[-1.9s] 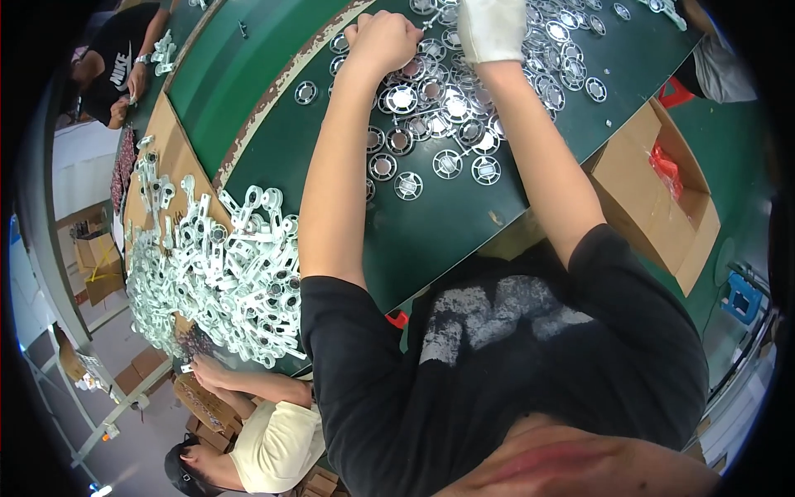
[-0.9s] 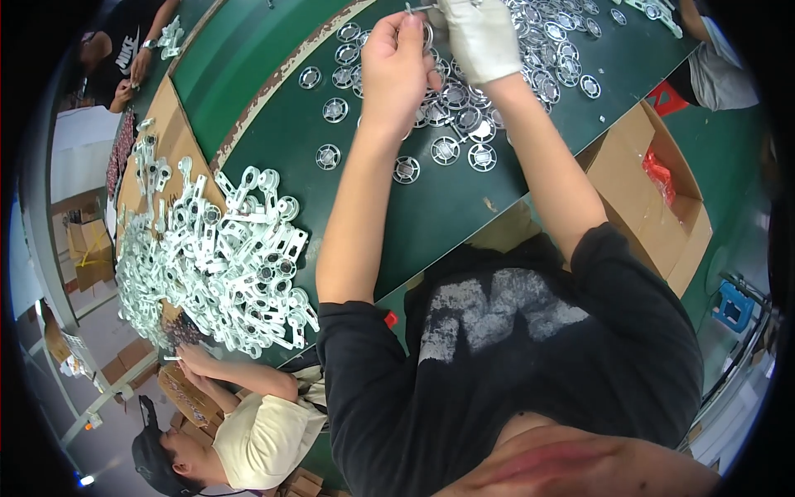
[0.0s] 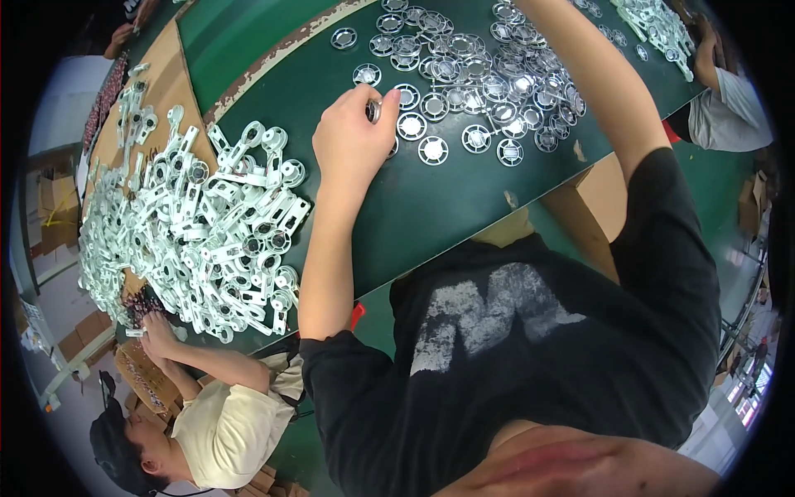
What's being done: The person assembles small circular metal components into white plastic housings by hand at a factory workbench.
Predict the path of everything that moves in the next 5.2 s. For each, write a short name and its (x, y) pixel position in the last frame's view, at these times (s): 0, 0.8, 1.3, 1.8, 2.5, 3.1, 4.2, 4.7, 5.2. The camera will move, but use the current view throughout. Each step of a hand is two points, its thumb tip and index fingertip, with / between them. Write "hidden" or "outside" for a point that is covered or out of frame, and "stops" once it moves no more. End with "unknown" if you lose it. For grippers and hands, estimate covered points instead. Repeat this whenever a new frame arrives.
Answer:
chrome sprue with discs: hidden (421, 30) (365, 14) hidden hidden hidden hidden hidden hidden
chrome sprue with discs: hidden hidden hidden (501, 50) (462, 68) (514, 122) hidden hidden hidden
chrome sprue with discs: hidden hidden hidden hidden hidden hidden (439, 84) (446, 56) (462, 58)
left hand: (397, 97)/(378, 110) (415, 34)/(401, 21) outside/(373, 1) (423, 78)/(431, 92) (459, 85)/(456, 75) (501, 143)/(509, 155) (337, 5)/outside (449, 80)/(437, 49) (421, 16)/(439, 30)
right hand: outside (417, 54)/(410, 23) outside (519, 6)/(499, 15) (457, 36)/(455, 32) (536, 40)/(514, 74) (463, 83)/(462, 63) (465, 63)/(466, 54) (478, 13)/(471, 11)

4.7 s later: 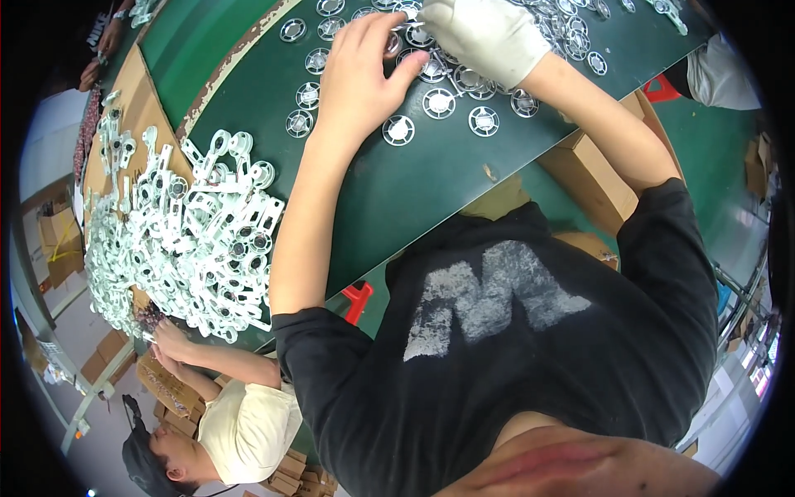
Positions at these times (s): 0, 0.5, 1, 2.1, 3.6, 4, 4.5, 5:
chrome sprue with discs: (407, 26) (420, 25) (411, 87) (447, 25) outside outside hidden hidden
left hand: (418, 50)/(401, 19) outside (397, 71)/(416, 113) (420, 17)/(417, 32) outside outside outside outside
right hand: (432, 30)/(433, 20) outside (449, 103)/(469, 105) (437, 44)/(437, 21) outside outside outside outside

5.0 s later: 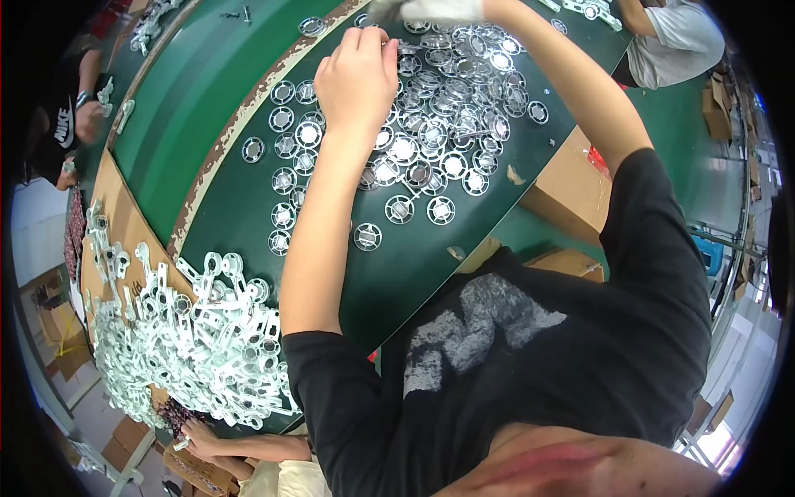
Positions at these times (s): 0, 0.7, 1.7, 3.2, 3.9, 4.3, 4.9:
chrome sprue with discs: (373, 22) (392, 71) hidden hidden hidden hidden hidden
chrome sprue with discs: hidden hidden hidden (334, 96) (392, 102) hidden hidden
left hand: (390, 43)/(379, 45) (357, 44)/(385, 52) (387, 125)/(380, 111) (330, 126)/(328, 100) (403, 103)/(379, 104) (365, 129)/(353, 120) (388, 181)/(397, 170)
right hand: (400, 20)/(370, 20) (389, 51)/(372, 52) outside (432, 41)/(446, 21) (442, 98)/(433, 91) outside (468, 134)/(456, 112)

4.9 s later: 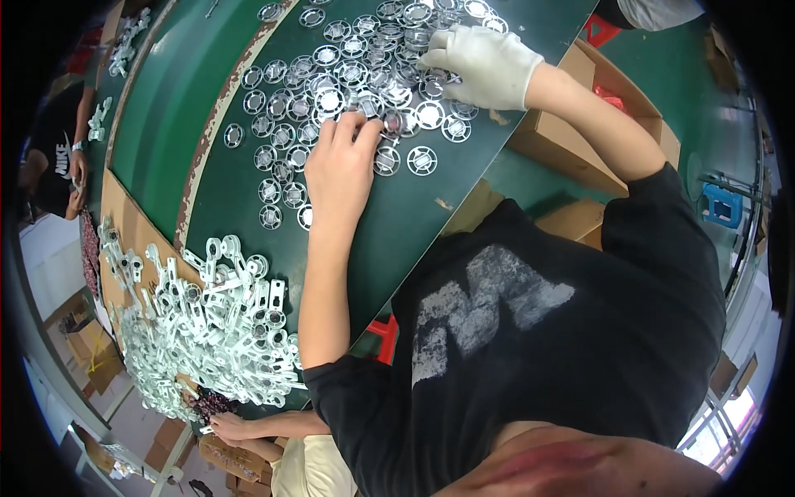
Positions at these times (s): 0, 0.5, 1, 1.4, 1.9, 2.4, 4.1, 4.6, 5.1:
white plastic housing: (276, 299) (276, 299) (276, 299) (276, 299) (276, 299) (276, 299) (276, 299) (277, 292) (290, 219)
chrome sprue with discs: (394, 144) (369, 120) (342, 129) (359, 194) (360, 186) (356, 184) hidden hidden hidden
left hand: (369, 140)/(376, 127) (363, 130)/(359, 119) (350, 142)/(348, 130) (367, 185)/(373, 186) (349, 169)/(370, 170) (327, 146)/(343, 147) (296, 300)/(271, 297) (283, 294)/(269, 291) (299, 208)/(272, 209)
right hand: (444, 80)/(428, 61) (411, 41)/(394, 36) (360, 136)/(357, 123) (387, 137)/(397, 134) (363, 113)/(356, 118) (351, 147)/(341, 124) unknown

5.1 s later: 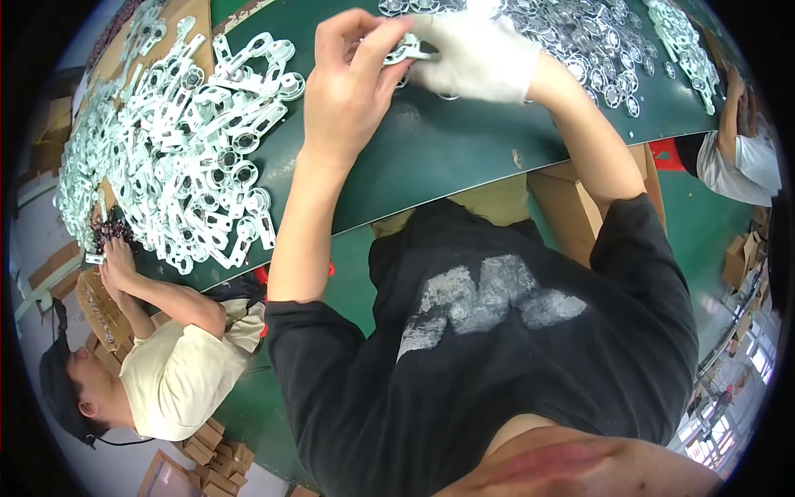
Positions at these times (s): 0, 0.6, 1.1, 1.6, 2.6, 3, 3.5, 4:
white plastic housing: (405, 50) (433, 23) (430, 47) (426, 54) (414, 45) (403, 30) hidden hidden
chrome spoked disc: (401, 74) (399, 75) (414, 41) (408, 54) (405, 57) (394, 37) hidden hidden
left hand: (406, 58)/(404, 23) (406, 91)/(391, 70) (428, 67)/(417, 21) (422, 76)/(420, 28) (422, 77)/(413, 28) (394, 30)/(399, 20) (258, 39)/(262, 11) (400, 4)/outside
right hand: (415, 61)/(412, 32) (445, 37)/(454, 26) (438, 57)/(441, 44) (431, 67)/(428, 50) (395, 79)/(401, 69) (395, 54)/(406, 45) (414, 29)/(410, 15) (408, 31)/outside

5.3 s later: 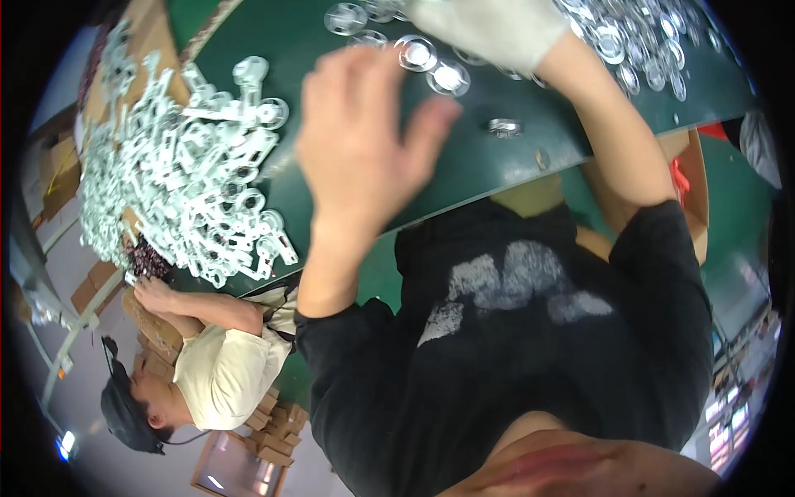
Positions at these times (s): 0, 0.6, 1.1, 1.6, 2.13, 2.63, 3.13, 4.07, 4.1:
white plastic housing: hidden outside (402, 48) (406, 54) (390, 58) (364, 62) hidden hidden hidden
chrome spoked disc: (503, 127) (494, 99) (387, 42) (379, 51) (378, 56) (371, 61) hidden hidden hidden
left hand: (447, 111)/(431, 61) (514, 113)/(480, 67) (389, 56)/outside (395, 69)/(383, 15) (396, 81)/(380, 13) (378, 71)/(373, 29) (187, 8)/(193, 4) (362, 65)/(365, 42) (368, 67)/(370, 43)
right hand: outside outside (412, 55)/(414, 36) (416, 61)/(410, 34) (368, 82)/(415, 96) (368, 82)/(388, 58) (369, 42)/(365, 3) (387, 1)/outside outside

